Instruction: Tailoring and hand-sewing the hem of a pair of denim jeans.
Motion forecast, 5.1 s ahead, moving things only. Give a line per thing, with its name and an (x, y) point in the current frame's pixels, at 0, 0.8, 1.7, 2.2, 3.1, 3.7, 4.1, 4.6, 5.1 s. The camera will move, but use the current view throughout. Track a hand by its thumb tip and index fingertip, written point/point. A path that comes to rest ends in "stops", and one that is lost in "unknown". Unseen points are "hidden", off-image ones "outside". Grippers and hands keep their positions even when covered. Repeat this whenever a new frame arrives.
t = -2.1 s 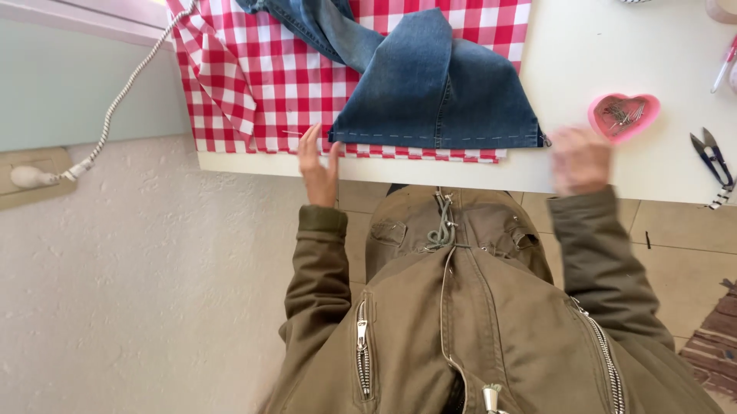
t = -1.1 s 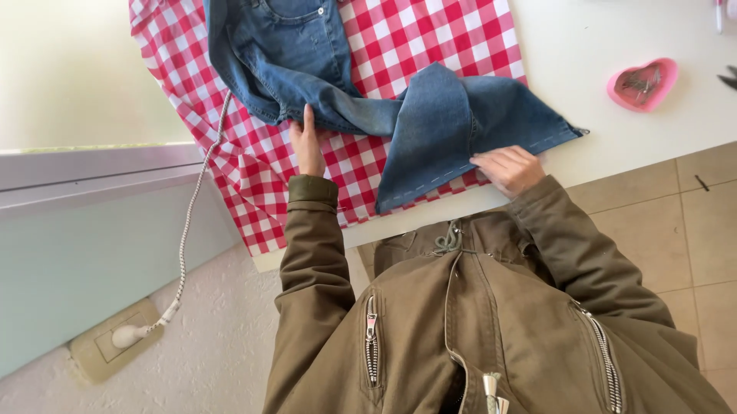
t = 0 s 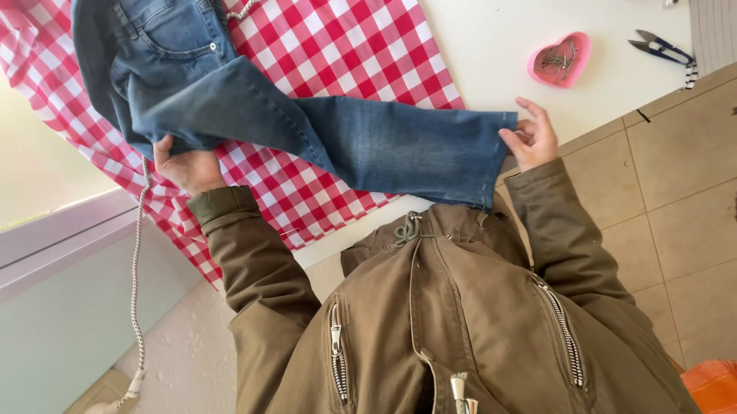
blue denim jeans: (276, 121) (285, 127) (301, 119) (304, 117) (293, 121) (293, 121) (297, 121) (290, 128) (291, 124)
left hand: (165, 138)/(157, 119) (240, 143)/(251, 142) (516, 127)/(531, 77) (522, 108)/(529, 54) (481, 108)/(477, 121) (470, 97)/(480, 108) (482, 158)/(484, 151) (462, 180)/(488, 154) (504, 158)/(510, 124)
right hand: (502, 132)/(520, 99) (523, 90)/(529, 70) (519, 161)/(535, 137) (513, 165)/(520, 143) (546, 142)/(545, 129) (536, 136)/(520, 139) (515, 152)/(521, 137) (523, 177)/(523, 165) (527, 134)/(519, 134)

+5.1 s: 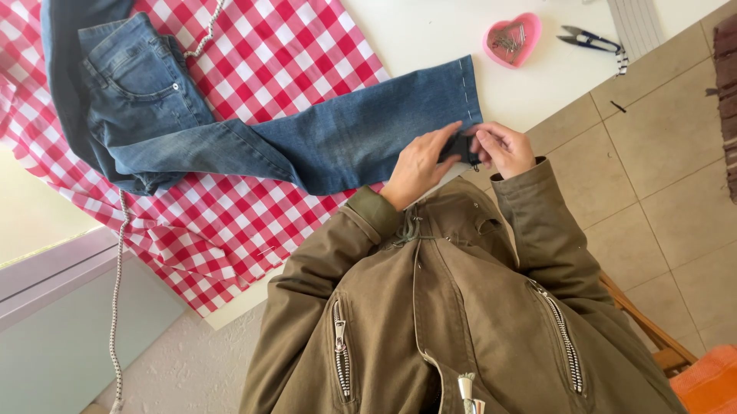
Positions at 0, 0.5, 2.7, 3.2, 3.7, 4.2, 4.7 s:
blue denim jeans: (253, 147) (218, 152) outside (116, 91) (108, 108) (105, 186) (149, 125)
left hand: (456, 160)/(456, 127) (421, 155)/(427, 149) outside (175, 150)/(145, 124) outside outside (21, 239)/(5, 220)
right hand: (479, 136)/(474, 137) (487, 122)/(475, 140) outside (206, 32)/outside (142, 15)/outside (340, 76)/(341, 103) (353, 77)/(354, 43)

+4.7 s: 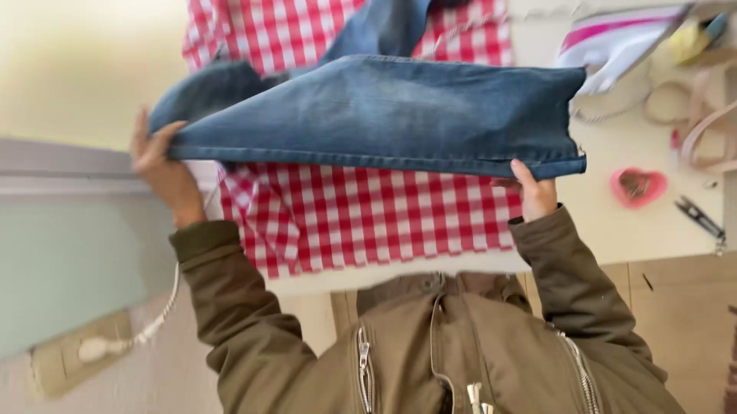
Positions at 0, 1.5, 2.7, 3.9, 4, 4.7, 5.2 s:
blue denim jeans: (351, 115) (375, 152) (384, 157) (442, 167) (443, 171) (439, 165) (439, 166)
red-handled seam ripper: (675, 141) (675, 141) (675, 141) (603, 187) (507, 198) (463, 208) (458, 209)
metal sewing pin: hidden (602, 221) (638, 216) (638, 216) hidden hidden hidden
left hand: (168, 141)/(178, 119) (505, 217)/(509, 197) (487, 235)/(505, 210) (461, 207)/(456, 212) (460, 207)/(458, 214) (463, 210)/(464, 211) (462, 210)/(464, 211)
right hand: (515, 163)/(525, 141) (615, 228)/(620, 224) (555, 215)/(555, 196) (607, 187)/(604, 180) (527, 194)/(522, 189) (480, 204)/(481, 200) (472, 206)/(474, 202)

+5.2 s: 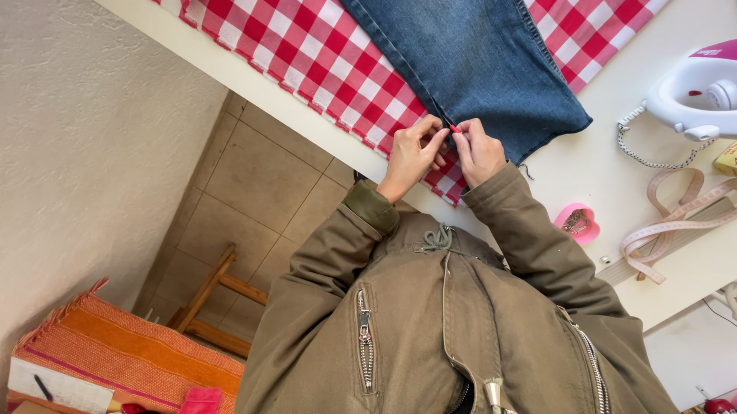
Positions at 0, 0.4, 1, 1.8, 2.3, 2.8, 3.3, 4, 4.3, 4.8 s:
red-handled seam ripper: (455, 129) (462, 131) (457, 134) (455, 132) (453, 131) (448, 117) (468, 114) (460, 113) (468, 108) (454, 121)
left hand: (446, 131)/(446, 133) (445, 129)/(443, 132) (442, 123)/(444, 123) (439, 126)/(439, 127) (438, 126)/(439, 127) (440, 127)/(440, 129) (444, 117)/(434, 119) (438, 117)/(433, 114) (436, 118)/(435, 115) (435, 121)/(435, 121)
right hand: (456, 134)/(459, 131) (463, 133)/(465, 128) (457, 139)/(461, 135) (457, 133)/(460, 129) (453, 135)/(458, 133) (449, 124)/(451, 122) (457, 126)/(464, 106) (456, 121)/(459, 113) (463, 119)/(467, 112) (456, 131)/(459, 123)

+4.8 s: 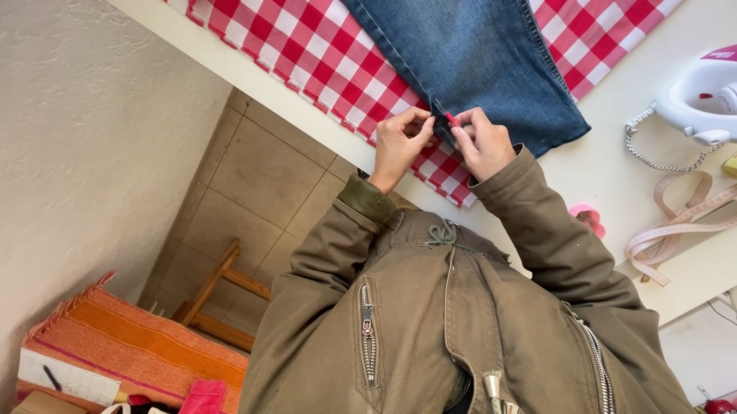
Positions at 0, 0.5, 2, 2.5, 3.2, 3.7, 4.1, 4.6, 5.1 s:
red-handled seam ripper: (451, 120) (444, 116) (462, 144) (461, 142) (460, 136) (453, 130) (453, 127) (455, 113) (465, 109)
left hand: (433, 119)/(433, 120) (435, 121)/(433, 122) (444, 130)/(446, 132) (444, 129)/(447, 132) (443, 130)/(448, 130) (442, 131)/(445, 130) (443, 132)/(444, 128) (441, 127)/(435, 123) (441, 122)/(438, 120)
right hand: (454, 130)/(457, 122) (449, 122)/(450, 119) (464, 153)/(466, 145) (465, 152)/(465, 144) (463, 146)/(462, 137) (458, 138)/(456, 131) (459, 135)/(458, 129) (450, 125)/(459, 113) (465, 112)/(468, 105)

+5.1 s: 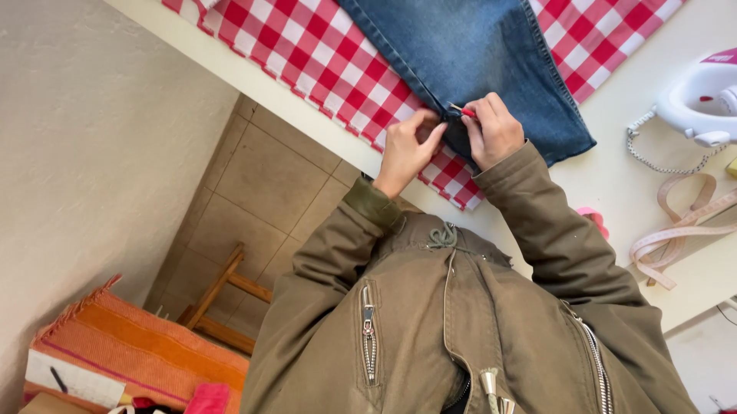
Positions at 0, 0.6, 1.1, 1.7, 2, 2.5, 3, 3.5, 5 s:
red-handled seam ripper: (466, 112) (455, 137) (455, 136) (448, 124) (447, 115) (461, 99) (458, 82) (446, 122) (460, 101)
left hand: (443, 124)/(440, 122) (438, 122)/(439, 118) (438, 121)/(439, 118) (440, 123)/(438, 122) (442, 124)/(441, 120) (438, 108)/(431, 106) (435, 111)/(433, 105) (431, 103)/(430, 101) (426, 111)/(426, 108)
right hand: (467, 114)/(469, 107) (456, 146)/(460, 137) (456, 145)/(459, 137) (451, 131)/(450, 124) (451, 121)/(449, 118) (451, 116)/(461, 102) (459, 91)/(463, 82) (450, 127)/(452, 124) (459, 116)/(458, 118)

